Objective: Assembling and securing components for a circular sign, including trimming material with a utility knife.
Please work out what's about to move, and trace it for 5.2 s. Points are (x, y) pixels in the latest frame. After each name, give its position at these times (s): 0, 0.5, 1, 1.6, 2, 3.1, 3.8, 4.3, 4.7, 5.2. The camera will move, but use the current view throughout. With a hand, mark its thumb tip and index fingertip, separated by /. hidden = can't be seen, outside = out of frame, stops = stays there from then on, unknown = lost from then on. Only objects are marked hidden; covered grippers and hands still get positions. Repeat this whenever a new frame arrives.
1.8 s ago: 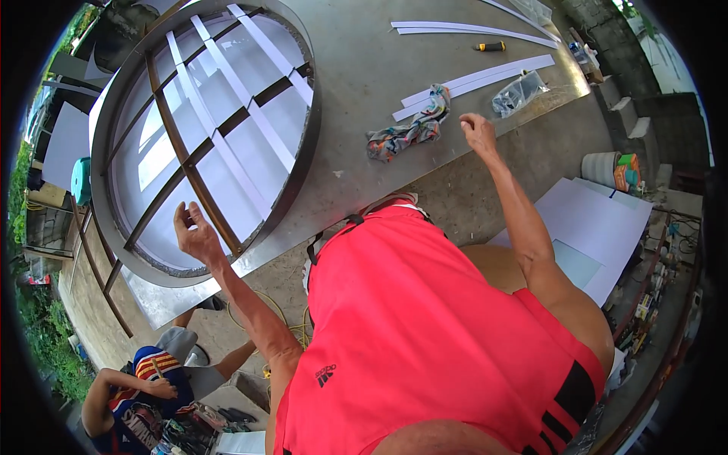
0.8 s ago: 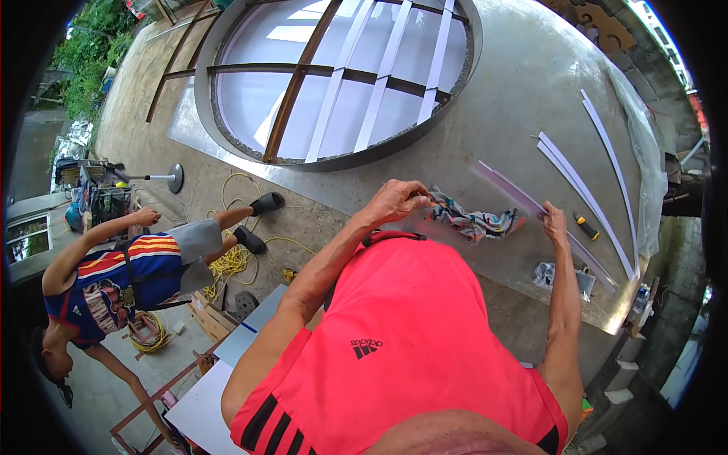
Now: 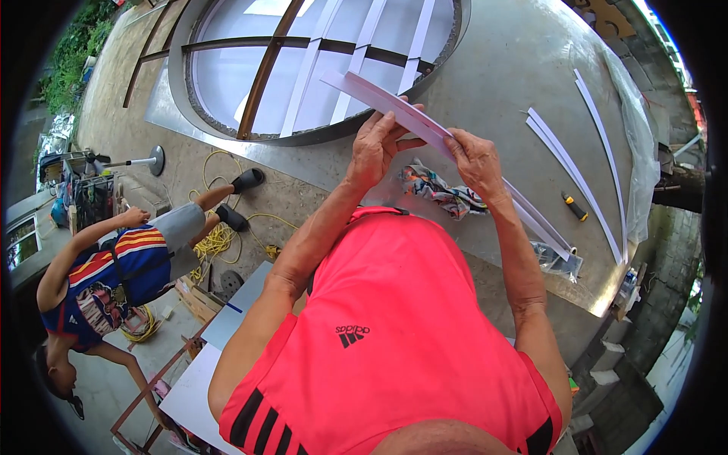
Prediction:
long white plastic strip: (461, 151) (447, 155) (449, 157) (435, 165) (429, 140) (264, 48) (259, 28) (259, 36) (254, 38) (254, 30)
long white plastic strip: (455, 154) (444, 161) (435, 161) (420, 169) (414, 169) (432, 205) stops
left hand: (384, 109)/(405, 100) (381, 116)/(395, 107) (313, 99)/(327, 90) (295, 107)/(304, 99) (313, 117)/(336, 115) (282, 53)/(295, 58) (270, 19)/(279, 25) stops
right hand: (446, 142)/(444, 138) (429, 157)/(439, 131) (467, 187)/(475, 167) (459, 195)/(464, 179) (506, 175)/(507, 157) (350, 0)/outside (278, 78)/(282, 71) (258, 87)/(263, 91) (246, 94)/(255, 93) (247, 96)/(254, 98)

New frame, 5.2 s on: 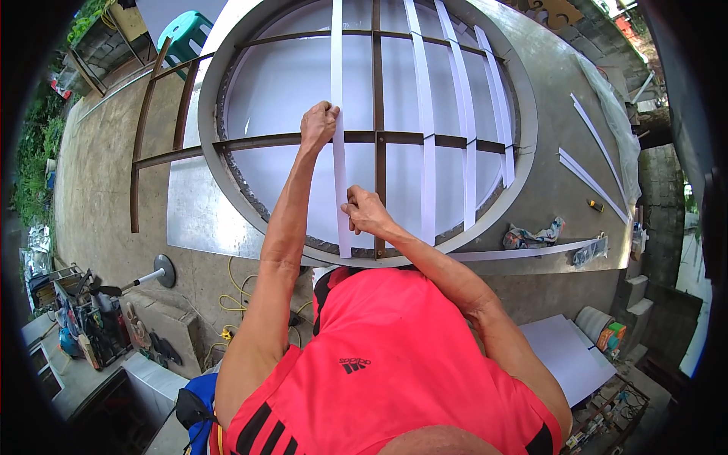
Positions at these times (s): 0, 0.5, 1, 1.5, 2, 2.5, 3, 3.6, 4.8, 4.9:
long white plastic strip: (338, 123) (339, 120) (339, 134) (341, 141) (338, 125) (338, 117) (330, 117) (328, 118) (341, 152) (341, 144)
right hand: (344, 205)/(349, 205) (345, 201)/(345, 197) (349, 195)/(346, 191) (348, 203)/(347, 201) (341, 202)/(345, 198) (343, 201)/(344, 196) (338, 200)/(336, 192) (336, 201)/(335, 197) (345, 205)/(345, 199) (345, 202)/(346, 195)

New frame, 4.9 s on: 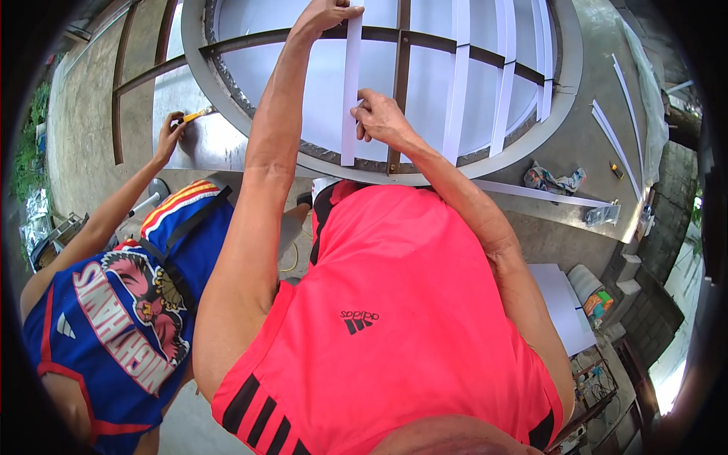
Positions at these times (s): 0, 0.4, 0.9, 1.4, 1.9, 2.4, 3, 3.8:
long white plastic strip: (354, 45) (354, 19) (354, 19) (354, 26) (356, 40) (336, 25) (477, 26) (587, 197)
left hand: (364, 11)/(352, 14) (360, 15)/(352, 20) (359, 12)/(349, 17) (361, 12)/(349, 17) (367, 13)/(355, 12) (340, 8)/(327, 19) outside (595, 175)/(592, 180)
right hand: (355, 110)/(356, 102) (352, 116)/(355, 108) (353, 103)/(352, 101) (356, 100)/(353, 101) (358, 100)/(356, 101) (335, 106)/(335, 104) (493, 169)/(481, 158) (565, 270)/(573, 263)

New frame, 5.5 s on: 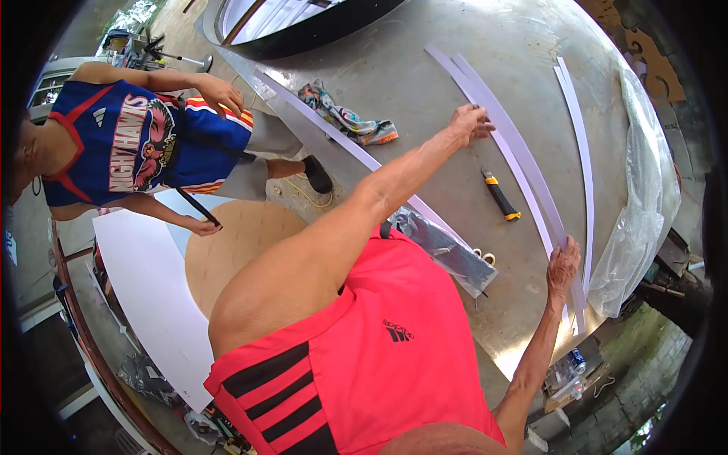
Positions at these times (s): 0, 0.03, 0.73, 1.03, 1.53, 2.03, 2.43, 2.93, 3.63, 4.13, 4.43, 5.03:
long white plastic strip: (530, 165) (526, 161) (528, 196) (540, 210) (457, 172) (380, 163) (370, 150) (348, 152) (334, 140) (333, 131) (337, 131) (347, 132)
long white plastic strip: (358, 152) (358, 152) (358, 152) (358, 152) (358, 152) (379, 159) (371, 149) (355, 152) (347, 140) (347, 130) (350, 130) (358, 134)
left hand: (483, 109)/(486, 114) (482, 106)/(485, 110) (451, 84)/(465, 92) (477, 116)/(474, 120) (429, 218)/(429, 212) (360, 148)/(355, 140) (347, 136)/(329, 130) (283, 109)/(299, 102) (277, 106)/(296, 93) (282, 107)/(303, 94) (285, 105)/(306, 92) (295, 99)/(319, 86)
right hand: (558, 249)/(568, 236) (559, 248)/(568, 234) (530, 219)/(539, 208) (540, 222)/(550, 212) (476, 232)/(487, 219) (417, 207)/(422, 192) (416, 206)/(419, 188) (416, 227)/(418, 211) (420, 230)/(424, 214) (423, 239)/(429, 223) (421, 239)/(428, 223) (433, 236)/(433, 221)

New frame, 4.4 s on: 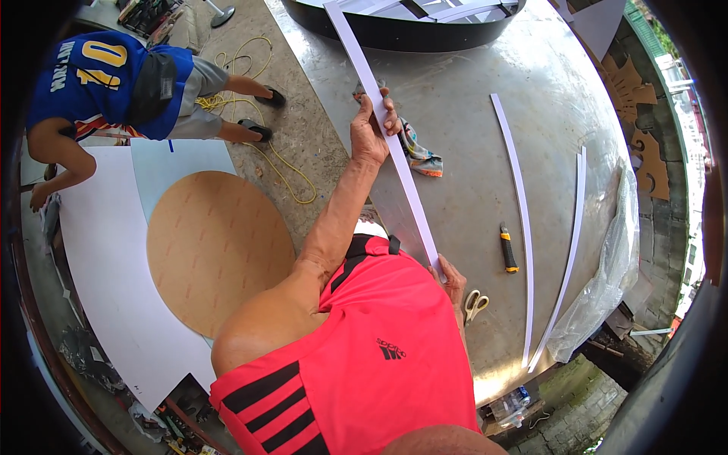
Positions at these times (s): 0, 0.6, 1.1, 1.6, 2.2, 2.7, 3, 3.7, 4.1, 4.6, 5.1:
long white plastic strip: (394, 142) (404, 148) (416, 175) (414, 201) (424, 167) (445, 159) (445, 157) (443, 160) (440, 162) (437, 208) (433, 275)
long white plastic strip: (392, 143) (399, 150) (406, 174) (404, 194) (416, 165) (439, 160) (439, 158) (437, 161) (435, 163) (428, 206) (424, 269)
left hand: (359, 94)/(385, 91) (368, 92)/(396, 91) (377, 86)/(397, 88) (314, 59)/(339, 63) (373, 61)/(403, 57) (407, 62)/(443, 64) (407, 63)/(445, 66) (406, 67)/(445, 73) (405, 68)/(442, 80) (405, 99)/(435, 116) (413, 205)/(407, 204)
right hand: (431, 268)/(440, 255) (443, 268)/(449, 254) (433, 270)/(446, 252) (436, 243)/(449, 235) (451, 285)/(461, 273) (458, 302)/(469, 291) (455, 301)/(468, 291) (454, 302)/(465, 292) (450, 303)/(461, 293) (442, 319)/(455, 309) (454, 352)/(463, 344)

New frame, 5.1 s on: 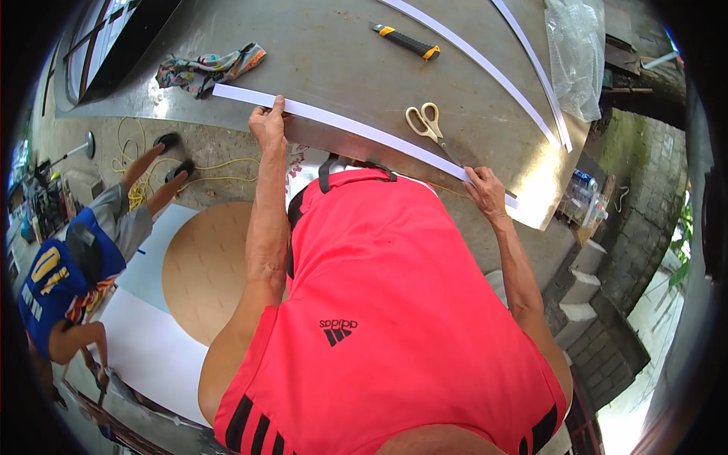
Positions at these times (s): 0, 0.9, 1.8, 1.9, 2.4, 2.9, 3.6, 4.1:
long white plastic strip: (364, 130) (382, 135) (357, 127) (356, 126) (353, 122) (353, 124) (361, 133) (338, 127)
long white plastic strip: (364, 132) (382, 138) (357, 128) (356, 128) (353, 124) (354, 126) (361, 133) (339, 127)
black and yellow utility knife: (406, 42) (406, 42) (406, 42) (406, 42) (406, 42) (406, 42) (406, 42) (348, 44)
left hand: (281, 96)/(279, 99) (311, 102)/(275, 113) (312, 107)/(280, 114) (313, 106)/(280, 114) (314, 105)/(279, 111) (315, 107)/(278, 114) (312, 109)/(268, 106) (315, 111)/(260, 109)
right hand: (466, 184)/(467, 169) (484, 180)/(484, 163) (417, 152)/(409, 135) (418, 152)/(410, 135) (422, 151)/(410, 135) (421, 153)/(412, 136) (427, 83)/(422, 67) (373, 48)/(361, 39)

